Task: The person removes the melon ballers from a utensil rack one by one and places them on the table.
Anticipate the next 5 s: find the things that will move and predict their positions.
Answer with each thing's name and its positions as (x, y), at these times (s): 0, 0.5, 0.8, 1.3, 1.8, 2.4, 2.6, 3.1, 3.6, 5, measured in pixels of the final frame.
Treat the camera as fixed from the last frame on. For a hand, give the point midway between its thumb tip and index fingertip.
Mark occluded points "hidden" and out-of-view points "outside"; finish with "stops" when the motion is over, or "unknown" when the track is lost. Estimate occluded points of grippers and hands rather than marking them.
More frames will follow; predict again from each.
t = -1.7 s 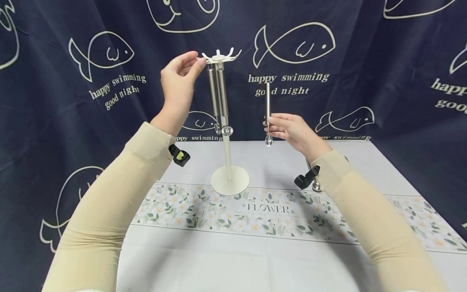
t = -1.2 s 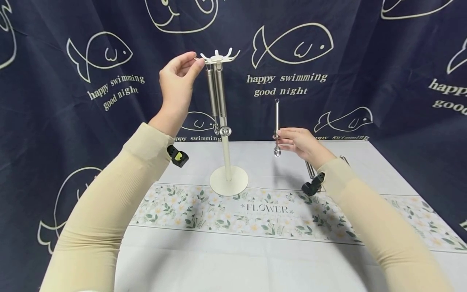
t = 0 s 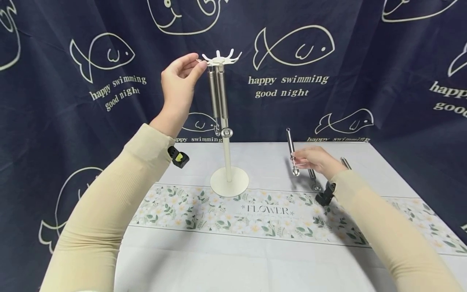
small steel melon baller: (292, 152) (297, 160) (297, 164) (297, 168) stops
right hand: (297, 155) (302, 163) (302, 167) (302, 171) (302, 173) (308, 172) (308, 172) (309, 173) (306, 166) (274, 120)

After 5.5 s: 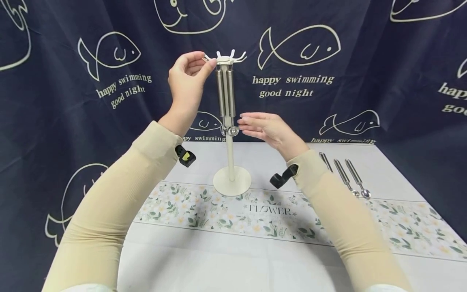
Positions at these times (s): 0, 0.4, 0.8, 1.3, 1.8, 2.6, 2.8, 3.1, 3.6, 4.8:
medium steel melon baller: (231, 100) (231, 100) (229, 100) (228, 101) (231, 99) (239, 98) (242, 99) (249, 102) (267, 107) (278, 137)
right hand: (248, 118) (240, 118) (234, 114) (232, 112) (234, 109) (242, 107) (246, 108) (253, 110) (269, 116) (283, 140)

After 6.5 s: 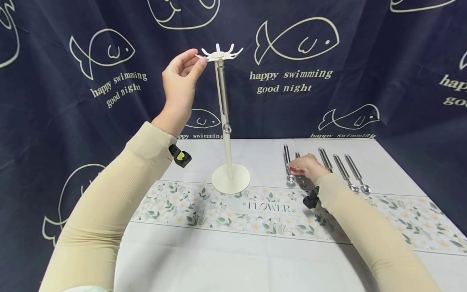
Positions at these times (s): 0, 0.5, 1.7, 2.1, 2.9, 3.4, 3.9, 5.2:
right hand: (294, 166) (298, 168) (298, 166) (299, 159) (289, 144) (278, 131) (252, 108) (230, 111)

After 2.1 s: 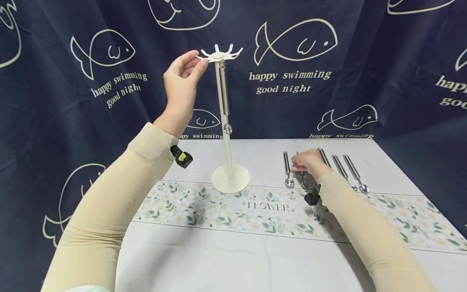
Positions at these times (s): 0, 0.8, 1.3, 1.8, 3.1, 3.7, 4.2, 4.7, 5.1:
steel fruit scoop: (225, 97) (225, 97) (225, 97) (225, 97) (226, 97) (228, 92) (236, 90) (251, 90) (262, 96)
right hand: (298, 159) (289, 143) (277, 131) (251, 108) (230, 111) (232, 108) (239, 105) (254, 104) (265, 109)

